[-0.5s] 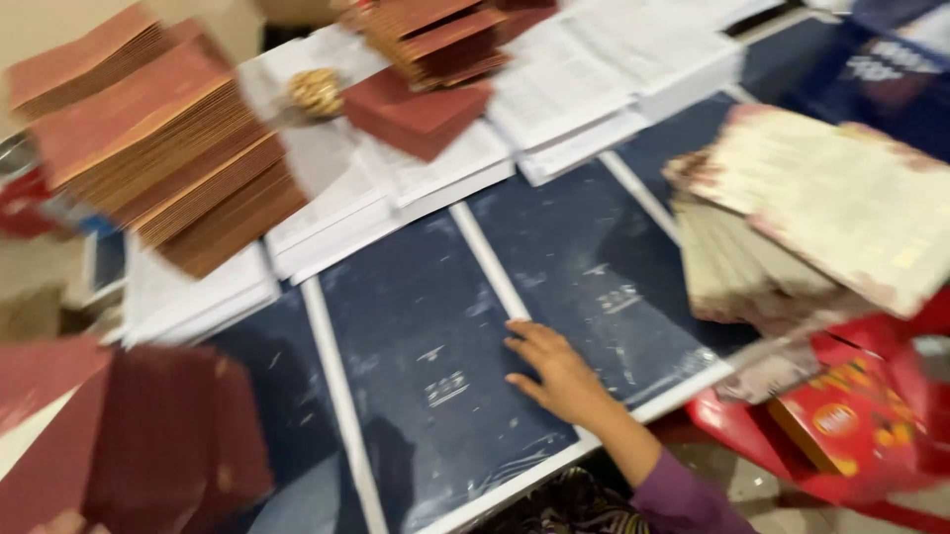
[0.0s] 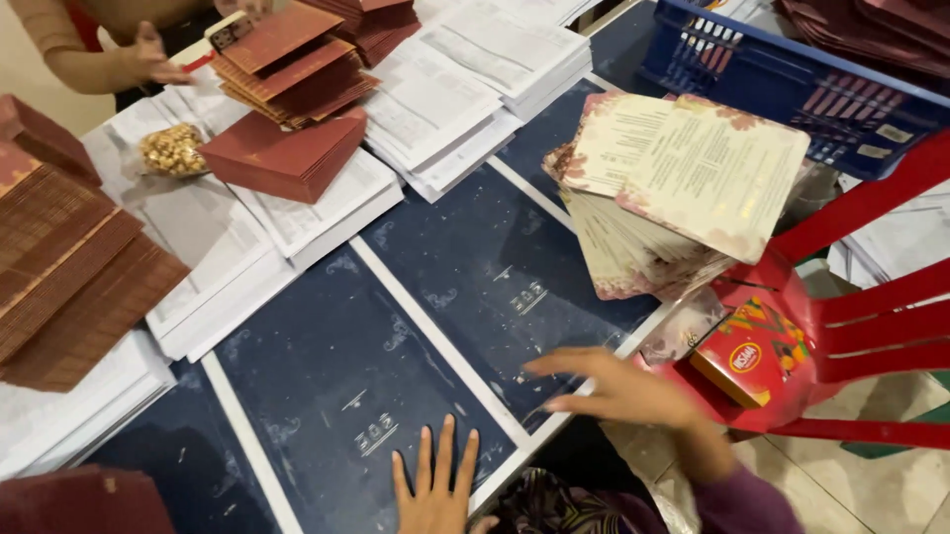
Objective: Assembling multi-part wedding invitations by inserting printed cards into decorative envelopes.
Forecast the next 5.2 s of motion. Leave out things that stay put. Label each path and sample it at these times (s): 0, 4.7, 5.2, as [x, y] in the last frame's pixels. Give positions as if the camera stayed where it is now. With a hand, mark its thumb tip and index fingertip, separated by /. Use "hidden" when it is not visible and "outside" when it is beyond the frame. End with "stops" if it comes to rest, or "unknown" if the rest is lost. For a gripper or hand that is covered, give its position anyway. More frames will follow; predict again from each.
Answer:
bunch of maroon envelopes: [876, 27] outside [710, 79]
right hand: [549, 407]/[521, 369] outside unknown

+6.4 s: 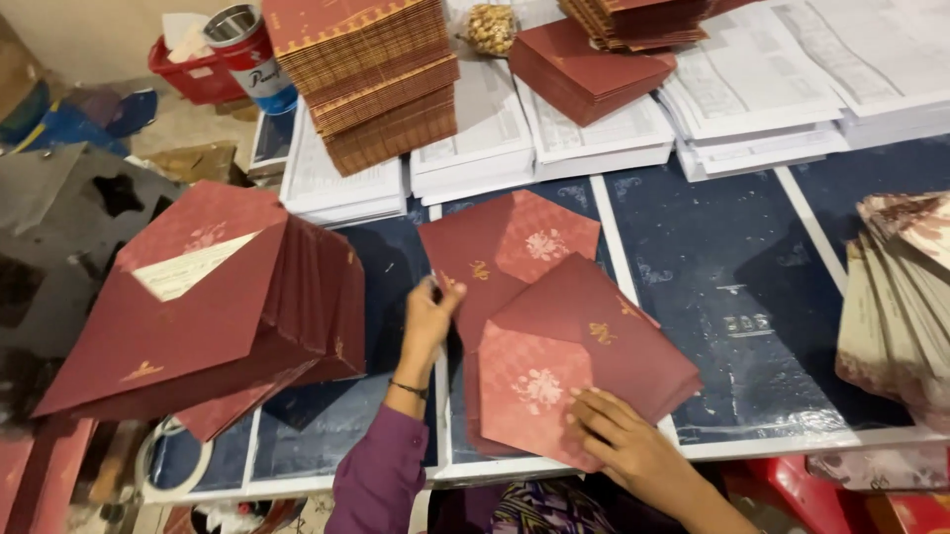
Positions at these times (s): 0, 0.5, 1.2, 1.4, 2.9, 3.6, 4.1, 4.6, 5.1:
bunch of maroon envelopes: [564, 368] [543, 357] [517, 356] stops
maroon envelope with gold monogram: [502, 252] [358, 237] [476, 340] [476, 339] [546, 339] [535, 341] [548, 337] [540, 338] [553, 370]
cream floral invitation card: outside outside outside outside [879, 323] [661, 369] [658, 362] [627, 359] [637, 381]
maroon envelope with gold monogram: [582, 359] [541, 359] hidden hidden hidden hidden hidden hidden hidden
left hand: [461, 286]/[455, 282] [339, 313]/[313, 313] [423, 347]/[400, 315] [446, 343]/[396, 315] [529, 329]/[440, 278] [543, 339]/[461, 288] [550, 336]/[468, 285] [550, 339]/[469, 287] [481, 324]/[480, 347]
right hand: [583, 455]/[567, 424] [598, 417]/[612, 355] [672, 363]/[674, 327] outside [945, 413]/[944, 392] [735, 373]/[760, 331] [732, 367]/[761, 330] [709, 366]/[730, 327] [714, 380]/[735, 338]

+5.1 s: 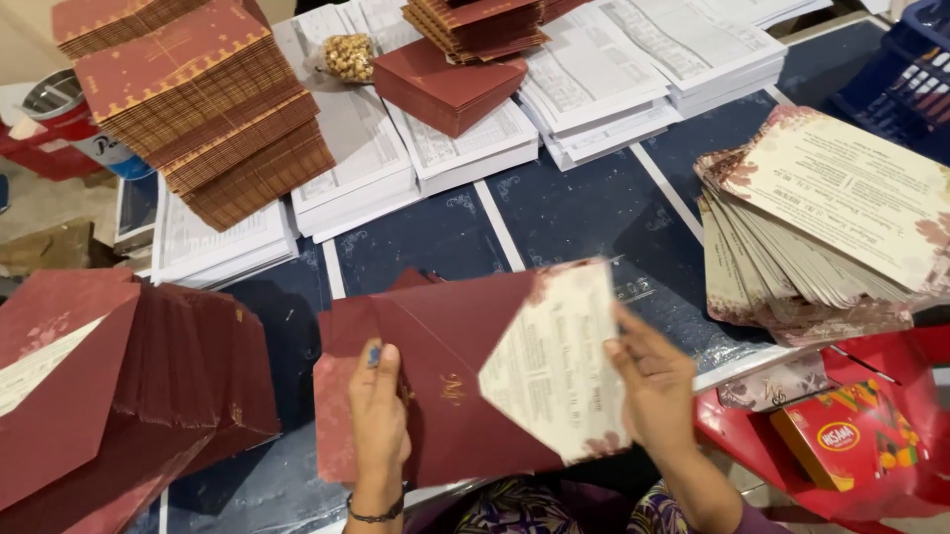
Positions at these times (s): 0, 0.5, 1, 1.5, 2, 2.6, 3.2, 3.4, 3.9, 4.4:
maroon envelope with gold monogram: [475, 374] [509, 381] [551, 234] [579, 233] stops
cream floral invitation card: [557, 363] [544, 363] [584, 235] [591, 227] stops
bunch of floral invitation cards: [839, 193] [839, 193] [839, 193] [839, 193] [839, 193] [849, 177] [846, 188] [851, 185] [861, 182] [833, 218]
left hand: [388, 348]/[391, 371] [431, 361]/[406, 336] [404, 347]/[347, 320] [435, 370]/[337, 334] [440, 376]/[380, 341] [436, 379]/[383, 341] stops
right hand: [609, 347]/[618, 304] [554, 353]/[556, 313] [605, 221]/[622, 178] [740, 173]/[795, 121] [727, 228]/[771, 154] [732, 182]/[753, 116] [892, 174]/[943, 190] [907, 181]/outside [933, 174]/outside [923, 249]/[928, 209]

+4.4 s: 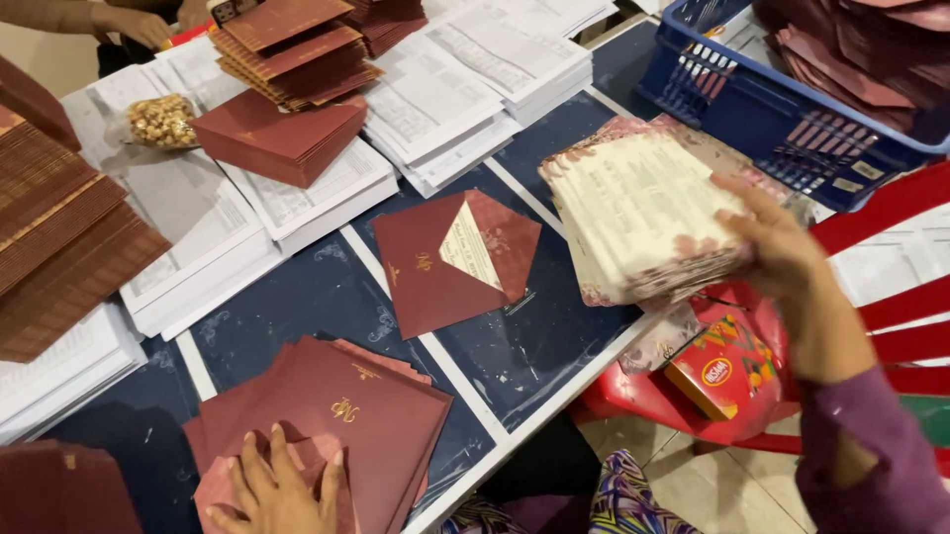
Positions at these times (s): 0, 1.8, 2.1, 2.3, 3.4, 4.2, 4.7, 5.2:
bunch of maroon envelopes: [319, 442] [319, 442] [319, 442] [319, 442] [319, 442] [332, 421] [361, 447] [369, 427]
bunch of floral invitation cards: [646, 205] hidden [720, 182] [718, 168] [663, 175] [641, 180] stops
maroon envelope with gold monogram: [330, 442] [330, 442] [330, 442] [330, 442] [330, 442] [350, 423] [357, 447] [280, 448]

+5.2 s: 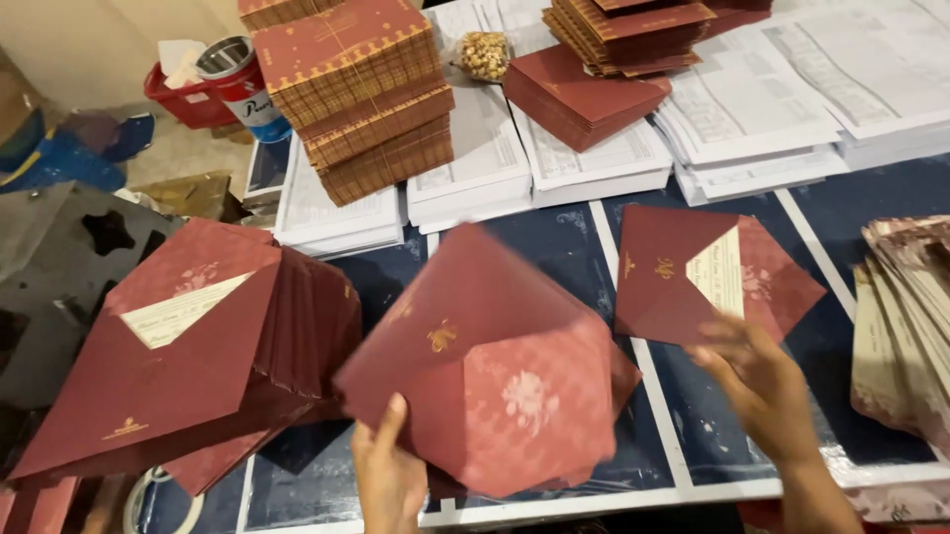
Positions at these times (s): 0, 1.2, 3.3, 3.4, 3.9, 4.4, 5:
maroon envelope with gold monogram: [478, 363] [520, 374] [516, 366] stops
left hand: [402, 400]/[393, 378] [429, 352]/[411, 322] [412, 296]/[421, 296] stops
right hand: [701, 359]/[712, 316] [735, 380]/[730, 367] [658, 46]/[701, 24] [667, 78]/[717, 56] [762, 358]/[776, 357] stops

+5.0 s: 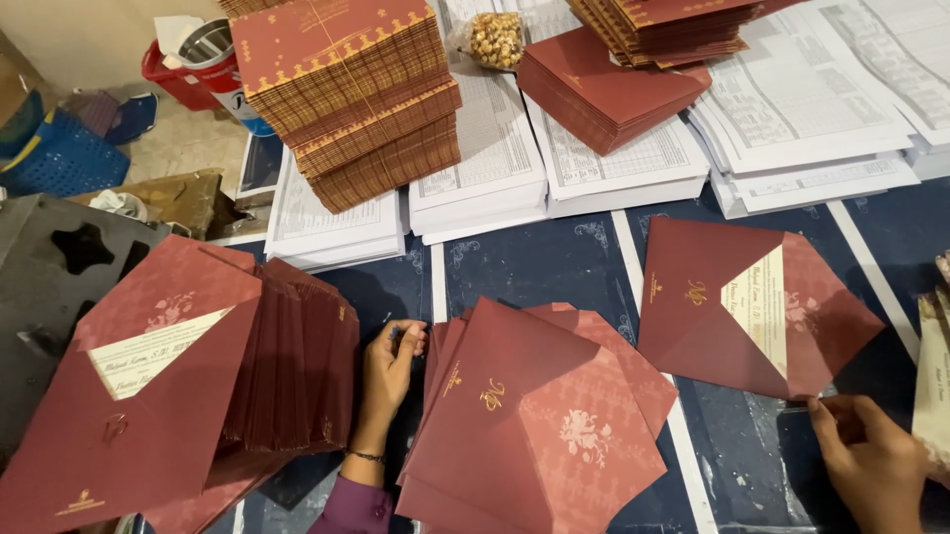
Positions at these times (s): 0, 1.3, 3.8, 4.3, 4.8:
maroon envelope with gold monogram: [528, 420] [528, 420] [539, 410] [538, 408] [549, 384]
left hand: [414, 327]/[424, 329] [414, 326]/[424, 326] [511, 382]/[450, 337] [507, 378]/[441, 335] [527, 383]/[421, 336]

